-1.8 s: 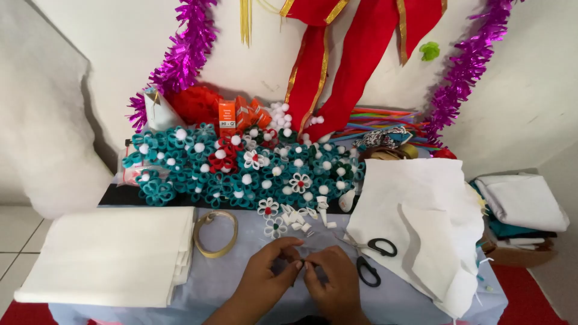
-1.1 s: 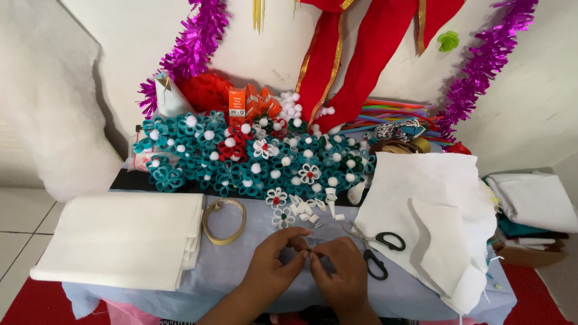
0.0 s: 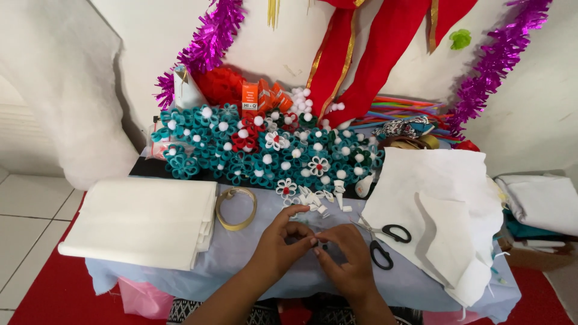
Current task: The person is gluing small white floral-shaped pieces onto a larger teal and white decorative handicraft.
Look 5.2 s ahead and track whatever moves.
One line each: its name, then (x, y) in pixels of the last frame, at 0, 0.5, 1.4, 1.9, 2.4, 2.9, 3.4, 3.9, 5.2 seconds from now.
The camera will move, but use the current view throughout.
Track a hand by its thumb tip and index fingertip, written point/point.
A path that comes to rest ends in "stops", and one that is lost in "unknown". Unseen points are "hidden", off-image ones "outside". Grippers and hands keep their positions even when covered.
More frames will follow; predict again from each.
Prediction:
dark green felt strip: (319, 241) (317, 243) (315, 250) (314, 236) (309, 245) (307, 247) (311, 238) (310, 244) (312, 245)
right hand: (316, 253)/(317, 239) (317, 255)/(319, 243) (320, 247)/(321, 242) (319, 243)/(322, 239) (313, 242)/(316, 238) (314, 245)/(317, 240) (317, 241)/(315, 236) (315, 237)/(318, 233) (317, 247)/(321, 242)

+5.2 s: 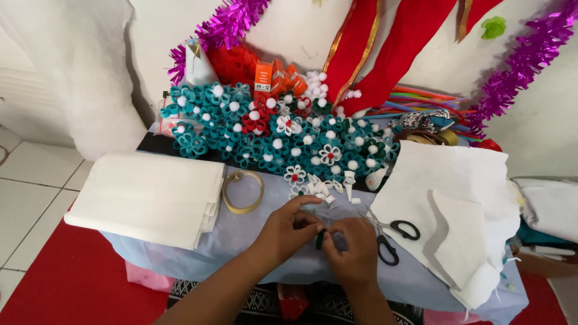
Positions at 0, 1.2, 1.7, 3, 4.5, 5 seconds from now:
dark green felt strip: (321, 237) (327, 226) (327, 232) (321, 229) hidden hidden
left hand: (318, 231)/(321, 202) (321, 230)/(327, 204) (324, 235)/(330, 210) (315, 235)/(318, 208) unknown

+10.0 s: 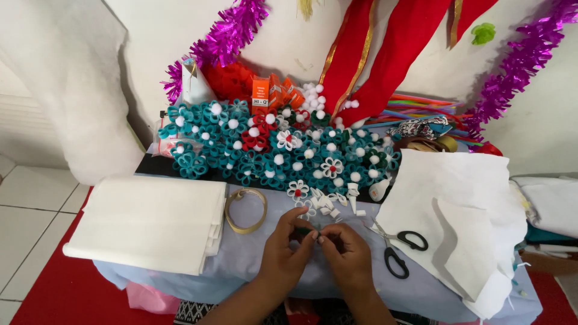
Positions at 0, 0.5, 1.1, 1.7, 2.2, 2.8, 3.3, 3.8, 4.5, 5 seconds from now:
dark green felt strip: (313, 232) (321, 236) (324, 234) (323, 234) (324, 234) (323, 234) (322, 236) (318, 238) (318, 242) (323, 245)
left hand: (314, 240)/(306, 208) (319, 244)/(312, 212) (319, 246)/(312, 213) (318, 244)/(310, 208) (318, 245)/(310, 210) (317, 242)/(310, 211) (316, 243)/(312, 212) (309, 245)/(313, 212) (313, 247)/(317, 213) (319, 250)/(319, 215)
right hand: (322, 241)/(321, 236) (329, 243)/(329, 237) (326, 243)/(330, 238) (327, 241)/(328, 234) (328, 241)/(332, 235) (326, 241)/(330, 237) (323, 243)/(329, 237) (317, 247)/(330, 244) (318, 248)/(328, 220) (318, 250)/(334, 211)

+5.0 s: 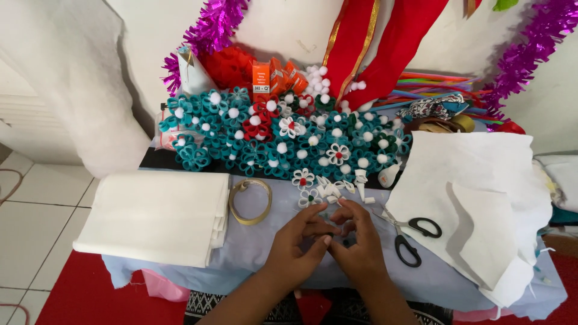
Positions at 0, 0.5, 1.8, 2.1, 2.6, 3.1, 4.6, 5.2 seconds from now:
dark green felt strip: (330, 237) (329, 236) (329, 234) (327, 230) (325, 230) (327, 227) (333, 231) (405, 218)
black-handled scissors: (403, 229) (403, 229) (403, 229) (403, 229) (401, 232) (411, 228) (362, 258) (421, 259)
left hand: (325, 243)/(325, 206) (327, 240)/(323, 203) (325, 236)/(312, 190) (322, 235)/(310, 191) (321, 234)/(308, 190) (322, 231)/(310, 189) (327, 237)/(321, 194) (364, 219)/(369, 186)
right hand: (325, 241)/(341, 201) (322, 240)/(339, 206) (325, 243)/(335, 231) (329, 249)/(337, 219) (411, 259)/(424, 225) (417, 256)/(415, 225) (375, 281)/(365, 258) (431, 279)/(418, 256)

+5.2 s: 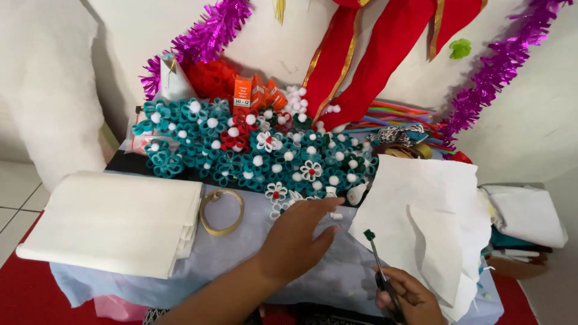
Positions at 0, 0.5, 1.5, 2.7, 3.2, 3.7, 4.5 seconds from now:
dark green felt strip: (369, 235) (396, 240) (340, 255) (325, 257) stops
black-handled scissors: (381, 274) (401, 276) (351, 289) (338, 291) stops
small white glue bottle: (357, 193) (342, 208) (306, 243) (300, 251) (302, 248) (305, 249) (307, 248)
left hand: (334, 231)/(340, 201) (364, 188)/(372, 158) (303, 262)/(300, 207) (293, 267)/(309, 216) (294, 266)/(313, 216) (296, 262)/(317, 218) (300, 257)/(322, 216)
right hand: (389, 293)/(379, 272) (402, 297)/(393, 275) (357, 316)/(349, 292) (341, 317)/(335, 292) stops

